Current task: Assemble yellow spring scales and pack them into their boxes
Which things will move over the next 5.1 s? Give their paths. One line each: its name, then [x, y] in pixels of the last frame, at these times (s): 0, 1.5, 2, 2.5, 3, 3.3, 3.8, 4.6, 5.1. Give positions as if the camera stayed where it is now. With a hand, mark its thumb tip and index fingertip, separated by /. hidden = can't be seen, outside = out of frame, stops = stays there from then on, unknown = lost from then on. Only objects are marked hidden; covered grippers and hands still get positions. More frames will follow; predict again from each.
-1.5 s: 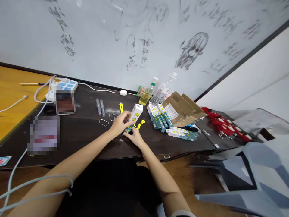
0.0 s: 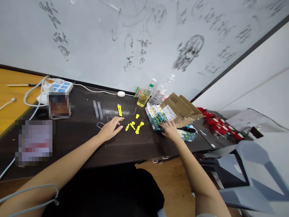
clear plastic tube: [96, 109] [96, 109] [101, 109] [107, 109] [113, 109] [111, 110] [103, 105] [95, 109] [95, 109]
left hand: [122, 127]/[124, 120] [106, 119]/[107, 120] [103, 110]/[99, 110] [104, 110]/[99, 109] [114, 114]/[112, 113] [110, 115]/[109, 112] [105, 108]/[105, 104] [96, 102]/[92, 99] [71, 101]/[60, 95]
right hand: [163, 131]/[159, 125] [117, 115]/[114, 111] [122, 115]/[120, 114] [119, 116]/[118, 114] [137, 110]/[135, 108] [129, 115]/[127, 115] [122, 117]/[121, 117] [121, 118]/[120, 118] [120, 118]/[118, 118]

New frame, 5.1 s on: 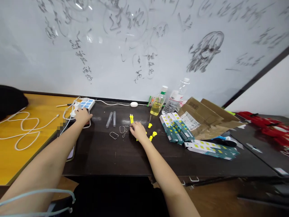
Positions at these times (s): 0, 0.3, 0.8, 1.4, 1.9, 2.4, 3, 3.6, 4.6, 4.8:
smartphone in a light case: [86, 122] [86, 122] [86, 122] [86, 122] [84, 121] [81, 120] [82, 120] [103, 116] [81, 119] [80, 119]
left hand: [93, 114]/[86, 110] [94, 113]/[86, 109] [93, 114]/[86, 109] [95, 113]/[83, 109] [92, 115]/[83, 107] [121, 128]/[124, 126] [91, 115]/[78, 111] [107, 110]/[99, 108] [90, 114]/[75, 109] unknown
right hand: [132, 128]/[130, 127] [131, 128]/[130, 128] [131, 129]/[129, 128] [130, 130]/[129, 129] [140, 123]/[139, 123] [140, 124]/[138, 124] [128, 129]/[126, 130] [116, 126]/[115, 124] [146, 122]/[144, 120] [150, 127]/[149, 128]

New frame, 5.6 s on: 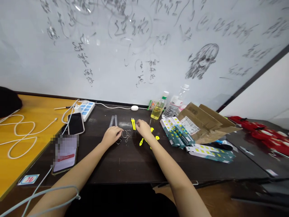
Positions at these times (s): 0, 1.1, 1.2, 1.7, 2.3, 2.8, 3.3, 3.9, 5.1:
yellow plastic scale rod: [133, 124] [127, 133] [126, 132] [125, 136] [127, 141] [127, 140] [121, 129] [122, 130] [122, 133]
round yellow plastic cap: hidden hidden hidden hidden [134, 139] [133, 138] [151, 131] hidden hidden
left hand: [120, 132]/[123, 132] [126, 135]/[128, 133] [125, 134]/[126, 133] [127, 136]/[128, 136] [130, 141]/[130, 143] [129, 139]/[131, 138] [122, 129]/[123, 131] [124, 129]/[126, 131] [126, 133]/[125, 133]
right hand: [137, 126]/[137, 125] [151, 123]/[151, 123] [156, 124]/[155, 124] [148, 139]/[147, 138] [132, 142]/[133, 138] [131, 142]/[131, 136] [146, 129]/[144, 130] [129, 134]/[130, 134] [126, 135]/[129, 134]

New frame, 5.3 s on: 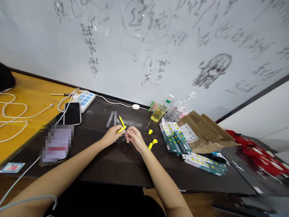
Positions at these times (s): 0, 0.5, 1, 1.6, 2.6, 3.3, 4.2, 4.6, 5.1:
left hand: [126, 131]/[123, 134] [124, 131]/[126, 130] [125, 133]/[125, 134] [124, 132]/[127, 133] [124, 132]/[126, 128] [124, 132]/[125, 134] [122, 135]/[123, 136] [122, 136]/[123, 136] [127, 130]/[127, 130]
right hand: [127, 132]/[128, 132] [129, 131]/[129, 132] [129, 132]/[129, 133] [127, 134]/[127, 136] [129, 132]/[127, 133] [127, 134]/[127, 135] [125, 135]/[125, 138] [125, 135]/[125, 137] [128, 133]/[128, 129]

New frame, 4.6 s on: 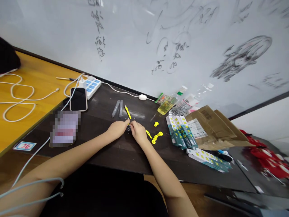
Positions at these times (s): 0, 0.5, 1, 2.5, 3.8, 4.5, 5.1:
yellow plastic scale rod: [127, 123] [128, 121] [125, 126] [124, 116] [121, 117] [126, 114] [126, 119]
small metal spring: hidden hidden [115, 135] [124, 105] [125, 108] [128, 113] [131, 118]
round yellow plastic cap: hidden hidden hidden [124, 125] [117, 127] hidden hidden
flat yellow plastic link: [149, 134] [149, 134] [149, 134] [149, 134] [149, 134] [148, 133] [144, 119]
left hand: [127, 125]/[128, 125] [133, 120]/[133, 120] [133, 121]/[134, 120] [125, 110]/[127, 108] [125, 109]/[128, 109] [128, 114]/[130, 114] [130, 120]/[132, 119]
right hand: [131, 125]/[130, 127] [134, 123]/[134, 119] [132, 124]/[131, 126] [126, 127]/[129, 127] [151, 114]/[150, 119] [149, 135]/[151, 134] [143, 120]/[145, 121]

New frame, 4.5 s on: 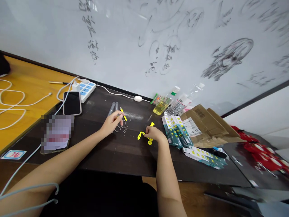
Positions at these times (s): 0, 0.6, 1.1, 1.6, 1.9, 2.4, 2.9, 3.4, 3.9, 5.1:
yellow plastic scale rod: [120, 117] [121, 122] [121, 122] [121, 123] hidden hidden hidden hidden hidden [116, 134]
small metal spring: [123, 116] [125, 120] [126, 122] [126, 121] [126, 121] [125, 122] [124, 123] [124, 124] hidden [124, 127]
flat yellow plastic link: [144, 134] [139, 121] [135, 122] [131, 123] [129, 124] [128, 124] [127, 125] [126, 125] [127, 130] [130, 128]
left hand: [123, 116]/[125, 116] [125, 123]/[127, 121] [126, 124]/[128, 123] [126, 124]/[127, 123] [125, 122]/[127, 123] [124, 123]/[125, 124] [125, 123]/[123, 124] [125, 123]/[123, 124] [124, 123]/[124, 126] [127, 124]/[123, 125]
right hand: [145, 136]/[147, 135] [138, 122]/[140, 122] unknown

